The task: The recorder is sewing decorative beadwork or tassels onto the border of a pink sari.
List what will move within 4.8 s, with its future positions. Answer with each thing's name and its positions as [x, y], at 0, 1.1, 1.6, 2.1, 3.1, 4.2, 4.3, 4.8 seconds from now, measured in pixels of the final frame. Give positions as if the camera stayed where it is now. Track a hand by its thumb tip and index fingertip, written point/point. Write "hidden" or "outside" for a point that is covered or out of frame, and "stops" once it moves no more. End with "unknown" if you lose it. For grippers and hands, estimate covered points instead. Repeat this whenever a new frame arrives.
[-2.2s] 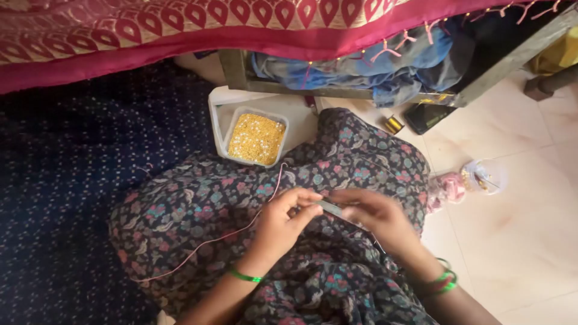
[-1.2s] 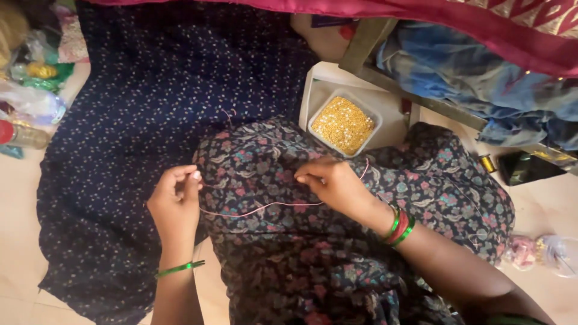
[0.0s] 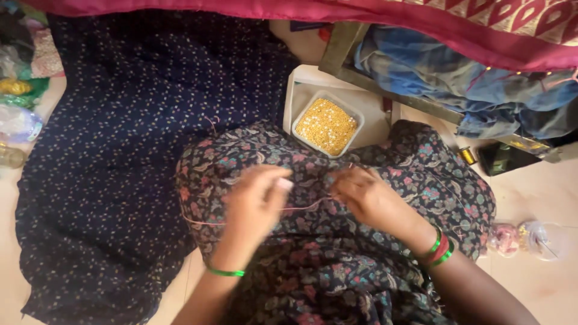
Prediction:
pink thread: [303, 208] [382, 176] [401, 186] [414, 193] [413, 185] [421, 185] [417, 184] [411, 183]
left hand: [285, 183]/[285, 171] [301, 171]/[295, 171] [296, 132]/[295, 132] [319, 135]/[323, 135] [322, 124]/[332, 117] outside outside outside
right hand: [342, 198]/[334, 190] [562, 197]/[560, 197] unknown

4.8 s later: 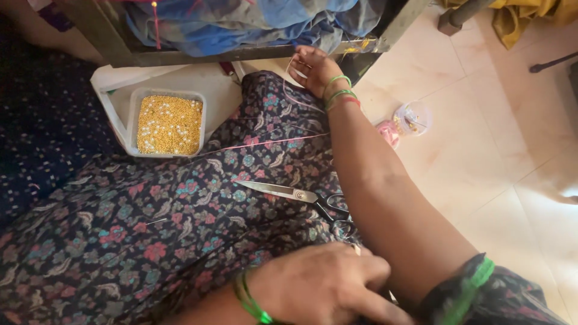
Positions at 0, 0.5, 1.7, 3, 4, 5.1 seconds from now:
pink thread: [287, 140] [290, 139] [283, 144] [206, 162] [220, 157] [210, 105]
left hand: [362, 313]/[410, 322] [346, 235]/[375, 201] [321, 208]/[357, 173] [201, 194]/[186, 128] [227, 199]/[220, 128] [177, 100]/[190, 114]
right hand: [299, 56]/[297, 52] [303, 56]/[303, 54] [296, 72]/[294, 67] [242, 205]/[228, 192] [250, 187]/[249, 181] [219, 101]/[209, 77]

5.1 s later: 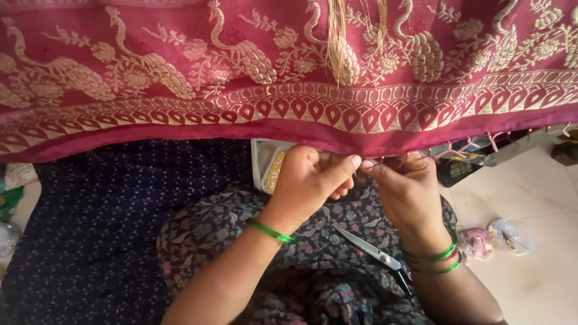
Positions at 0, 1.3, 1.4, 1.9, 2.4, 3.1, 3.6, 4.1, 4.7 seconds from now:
pink thread: [363, 166] [363, 167] [365, 171] [405, 177] [401, 172] [374, 151] [406, 160] [416, 164] [415, 159]
pink sari with gold peacock border: [289, 77] [261, 88] [253, 87] [273, 85] [261, 84] stops
left hand: [354, 160]/[354, 169] [358, 164]/[354, 165] [359, 164]/[353, 167] [356, 153]/[351, 182] [345, 156]/[358, 150] [348, 176]/[350, 171] [357, 156]/[367, 157] [359, 151]/[368, 150] [342, 168]/[328, 141]
right hand: [369, 165]/[369, 150] [379, 165]/[377, 165] [391, 177]/[385, 183] [440, 217]/[438, 212] [465, 218]/[466, 207] [387, 162]/[387, 161] [453, 187]/[457, 188] [474, 193]/[477, 199] [472, 192]/[474, 197]

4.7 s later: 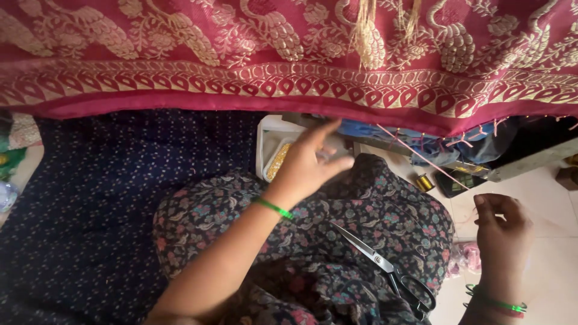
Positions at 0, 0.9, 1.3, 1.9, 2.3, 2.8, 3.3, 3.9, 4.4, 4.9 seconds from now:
pink thread: [424, 159] [376, 158] [373, 166] [372, 165] [369, 161] [373, 189] [350, 189] [407, 187] [377, 201] [364, 192]
left hand: [353, 159]/[342, 131] [360, 177]/[366, 171] [360, 188]/[364, 180] [355, 190]/[361, 181] [351, 185]/[357, 175] [323, 175]/[332, 169] [342, 215]/[345, 215] [360, 159]/[367, 161] [355, 156]/[365, 164] [362, 164]/[369, 154]
right hand: [478, 197]/[479, 202] [413, 183]/[409, 174] [397, 184]/[380, 167] [389, 186]/[378, 171] [367, 200]/[361, 194] [460, 227]/[459, 225] [357, 235]/[355, 213] [445, 229]/[440, 219] [389, 180]/[386, 165] [378, 162]/[379, 156]

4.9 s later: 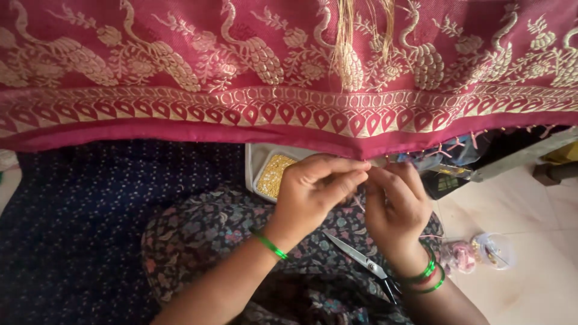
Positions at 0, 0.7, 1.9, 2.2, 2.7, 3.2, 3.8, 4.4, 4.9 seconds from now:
pink thread: [359, 204] [387, 215] [371, 181] [371, 178] [381, 185] [376, 186] [365, 185] [374, 203] [375, 180]
pink sari with gold peacock border: [289, 75] [316, 63] [358, 74] stops
left hand: [357, 177]/[363, 166] [362, 170]/[360, 165] [360, 187]/[358, 185] [355, 181]/[355, 179] [377, 196]/[376, 189] [371, 196]/[375, 183] [355, 175]/[354, 171] [368, 188]/[366, 183] [354, 181]/[353, 182]
right hand: [371, 173]/[372, 168] [376, 163]/[382, 139] [382, 182]/[377, 181] [393, 175]/[382, 175] [389, 196]/[391, 193] [395, 190]/[398, 187] [373, 174]/[372, 166] [375, 190]/[377, 181] [394, 179]/[388, 177]

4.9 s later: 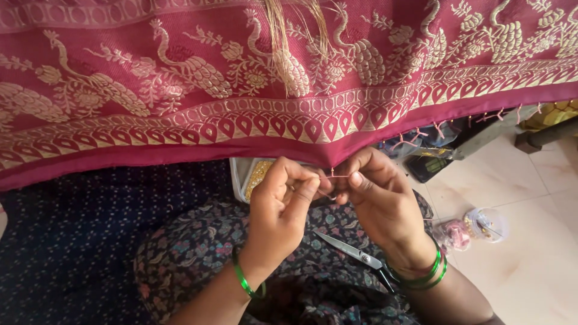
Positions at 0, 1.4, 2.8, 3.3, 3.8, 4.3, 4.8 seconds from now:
black-handled steel scissors: [373, 262] [381, 273] [371, 267] stops
pink thread: [337, 177] [363, 213] [306, 217] [234, 271] [256, 261] [273, 259] [276, 256]
pink sari with gold peacock border: [289, 81] [258, 80] [285, 108] stops
left hand: [316, 181]/[315, 183] [312, 156]/[310, 156] [186, 185]/[189, 188] unknown
right hand: [356, 173]/[350, 172] [417, 300]/[404, 281] [420, 270]/[408, 252] [377, 232]/[373, 217] [386, 229]/[381, 223] [342, 246]/[342, 240] [354, 232]/[349, 228]

